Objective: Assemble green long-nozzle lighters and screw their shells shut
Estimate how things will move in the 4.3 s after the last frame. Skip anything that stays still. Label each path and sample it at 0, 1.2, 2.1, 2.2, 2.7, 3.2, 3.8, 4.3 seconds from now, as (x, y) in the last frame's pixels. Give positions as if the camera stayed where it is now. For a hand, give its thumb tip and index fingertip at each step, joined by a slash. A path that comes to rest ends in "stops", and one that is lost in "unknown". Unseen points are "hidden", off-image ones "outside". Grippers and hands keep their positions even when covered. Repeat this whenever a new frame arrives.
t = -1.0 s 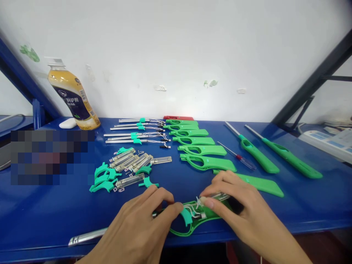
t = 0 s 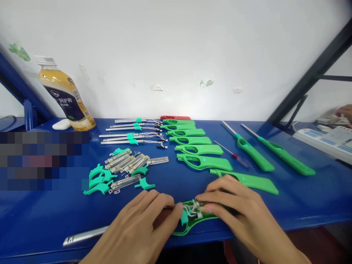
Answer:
green long-nozzle lighter: (179, 220) (175, 217) (173, 216) (173, 216) (172, 216) (173, 216) (173, 216) (176, 218)
left hand: (164, 216)/(182, 211) (162, 221)/(190, 207) (163, 219)/(191, 200) (162, 220)/(192, 202) (161, 220)/(191, 204) (177, 219)/(197, 200) (159, 220)/(193, 208) (159, 214)/(178, 201)
right hand: (202, 202)/(194, 202) (208, 211)/(190, 200) (213, 209)/(196, 202) (214, 208)/(195, 202) (221, 204)/(198, 199) (215, 205)/(191, 198) (211, 209)/(191, 197) (201, 226)/(190, 204)

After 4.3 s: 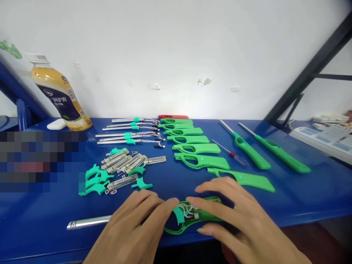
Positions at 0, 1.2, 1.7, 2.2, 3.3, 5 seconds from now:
green long-nozzle lighter: (173, 218) (173, 219) (173, 217) (155, 218) (158, 217) (161, 212)
green shell cover half: (243, 179) (243, 179) (243, 181) (219, 203) (187, 214) (196, 216)
left hand: (156, 214)/(175, 201) (156, 217)/(178, 211) (147, 215)/(171, 207) (127, 211)/(148, 193) (135, 213)/(161, 216) (125, 210)/(154, 199)
right hand: (198, 225)/(187, 203) (193, 222)/(180, 208) (259, 195)/(248, 179) (240, 216)/(222, 199) (210, 218)/(192, 206) (201, 234)/(191, 200)

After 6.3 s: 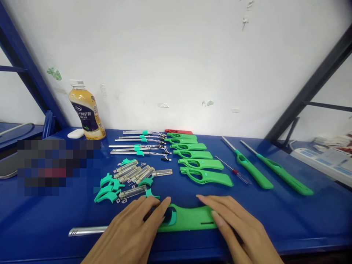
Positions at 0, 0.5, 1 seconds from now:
green long-nozzle lighter: (164, 224) (155, 223) (155, 223)
left hand: (141, 225)/(170, 202) (112, 204)/(130, 195) (121, 184)/(126, 190)
right hand: (213, 214)/(199, 196) (252, 193)/(245, 184) (247, 180)/(244, 175)

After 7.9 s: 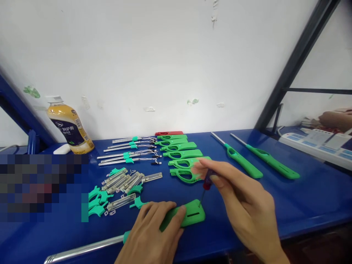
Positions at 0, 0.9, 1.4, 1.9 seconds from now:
green long-nozzle lighter: (164, 224) (157, 227) stops
green shell cover half: (186, 216) (179, 218) stops
red and clear handled screwdriver: (207, 185) (203, 182) (204, 188) (203, 193)
right hand: (211, 178)/(198, 164) (202, 175)/(199, 158) (206, 179)/(191, 168) (206, 184)/(195, 176)

